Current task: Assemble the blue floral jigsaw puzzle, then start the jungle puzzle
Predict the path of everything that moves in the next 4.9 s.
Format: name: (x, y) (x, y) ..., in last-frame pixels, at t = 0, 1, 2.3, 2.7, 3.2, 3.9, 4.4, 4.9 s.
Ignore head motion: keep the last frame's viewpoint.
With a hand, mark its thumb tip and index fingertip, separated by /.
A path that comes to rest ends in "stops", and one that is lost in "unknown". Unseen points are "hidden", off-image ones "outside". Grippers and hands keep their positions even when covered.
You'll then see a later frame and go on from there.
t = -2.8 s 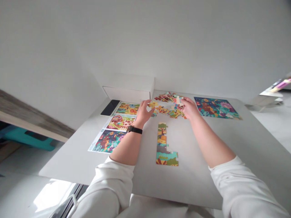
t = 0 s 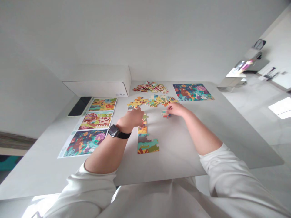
green and yellow puzzle piece: hidden (157, 103) (154, 104) (150, 105) (150, 104) (146, 100) (148, 102) (147, 104)
left hand: (142, 128)/(143, 118) (139, 105)/(140, 100) (145, 109)/(143, 101) (146, 108)/(145, 101) (146, 109)/(144, 101) (146, 102)/(142, 104) (145, 103)/(143, 105) (149, 104)/(145, 105)
right hand: (166, 113)/(168, 112) (161, 108)/(159, 103) (155, 108)/(154, 101) (153, 109)/(151, 102) (154, 108)/(151, 101) (148, 103)/(147, 92) (150, 101)/(150, 99) (150, 103)/(150, 101)

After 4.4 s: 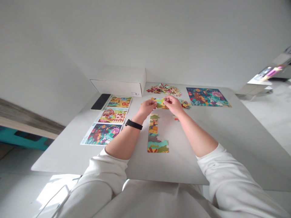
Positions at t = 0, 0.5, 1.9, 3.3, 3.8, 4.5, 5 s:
green and yellow puzzle piece: (161, 104) (160, 105) (174, 146) stops
left hand: (158, 104)/(156, 106) (162, 106)/(157, 106) (168, 139)/(167, 139) (168, 145)/(165, 140) (168, 123)/(158, 128) (164, 96)/(163, 95) (164, 106)/(165, 101)
right hand: (163, 102)/(163, 100) (163, 105)/(163, 103) (171, 144)/(172, 140) (173, 145)/(173, 141) (175, 137)/(174, 135) (176, 107)/(177, 105) (176, 110)/(176, 109)

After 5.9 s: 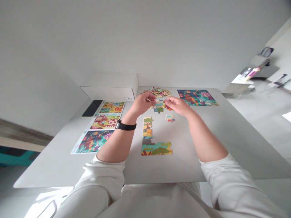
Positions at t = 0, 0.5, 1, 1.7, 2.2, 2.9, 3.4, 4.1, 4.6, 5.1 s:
teal and pink puzzle piece: (170, 118) (170, 118) (170, 118) (170, 118) (170, 118) (168, 118) (161, 120) (164, 121) stops
teal and green puzzle piece: (159, 107) (163, 112) (162, 114) (165, 115) (180, 114) (175, 118) (168, 121) (177, 119) stops
left hand: (156, 103)/(155, 100) (160, 107)/(158, 105) (160, 108)/(158, 106) (158, 107)/(158, 107) (167, 118)/(169, 116) (164, 127)/(169, 124) (160, 122)/(162, 119) (163, 123)/(165, 122) (163, 123)/(165, 121) (160, 117)/(160, 115)
right hand: (164, 102)/(164, 105) (161, 108)/(164, 109) (161, 110)/(164, 110) (163, 111)/(165, 111) (177, 112)/(181, 112) (173, 117)/(175, 118) (169, 120)/(169, 120) (176, 119)/(177, 118) (177, 119)/(178, 118) (178, 119)/(177, 117)

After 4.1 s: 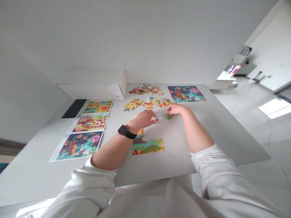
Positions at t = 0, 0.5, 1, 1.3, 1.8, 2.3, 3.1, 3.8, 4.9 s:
blue and cream puzzle piece: (151, 99) (151, 99) (151, 99) (151, 99) (151, 99) (149, 99) (152, 90) (152, 104) (161, 113)
left hand: (154, 121)/(156, 120) (155, 121)/(157, 119) (150, 114)/(151, 112) (135, 101)/(136, 102) (119, 83)/(121, 84) (120, 86)/(121, 84) (129, 90)/(131, 88) (147, 105)/(148, 103) (151, 114)/(153, 111)
right hand: (167, 116)/(168, 115) (168, 116)/(169, 115) (169, 116)/(168, 113) (168, 109)/(167, 108) (159, 98)/(158, 98) (150, 102)/(150, 99) (153, 88)/(155, 88) (153, 102)/(154, 99) (160, 111)/(160, 110)

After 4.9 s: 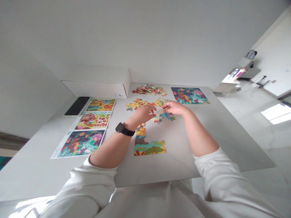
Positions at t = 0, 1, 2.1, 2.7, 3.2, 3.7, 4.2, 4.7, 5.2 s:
left hand: (154, 115)/(156, 112) (156, 121)/(160, 119) (155, 120)/(159, 119) (155, 120)/(159, 119) (157, 121)/(161, 119) (152, 109)/(153, 110) (129, 84)/(128, 96) (129, 85)/(129, 94) (137, 91)/(138, 90)
right hand: (162, 112)/(162, 111) (164, 116)/(163, 114) (167, 116)/(169, 116) (168, 117)/(169, 116) (170, 118)/(170, 117) (170, 111)/(170, 110) (157, 106)/(155, 102) (153, 110)/(150, 102) (153, 105)/(148, 101)

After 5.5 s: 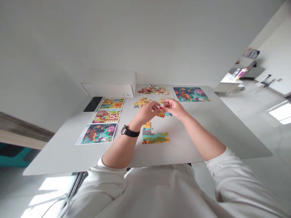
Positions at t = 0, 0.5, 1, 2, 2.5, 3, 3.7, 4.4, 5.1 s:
orange and red puzzle piece: (161, 113) (166, 123) (165, 123) (184, 136) stops
left hand: (161, 110)/(159, 108) (165, 121)/(161, 121) (164, 120)/(161, 122) (167, 127)/(167, 126) (165, 127)/(166, 127) (162, 124)/(163, 125) (157, 98)/(158, 102) (150, 94)/(151, 97) (157, 101)/(157, 100)
right hand: (161, 109)/(161, 103) (166, 119)/(168, 121) (166, 120)/(169, 122) (178, 133)/(180, 129) (180, 134)/(179, 130) (179, 127)/(178, 124) (167, 109)/(164, 109) (165, 103)/(162, 97) (159, 99)/(159, 92)

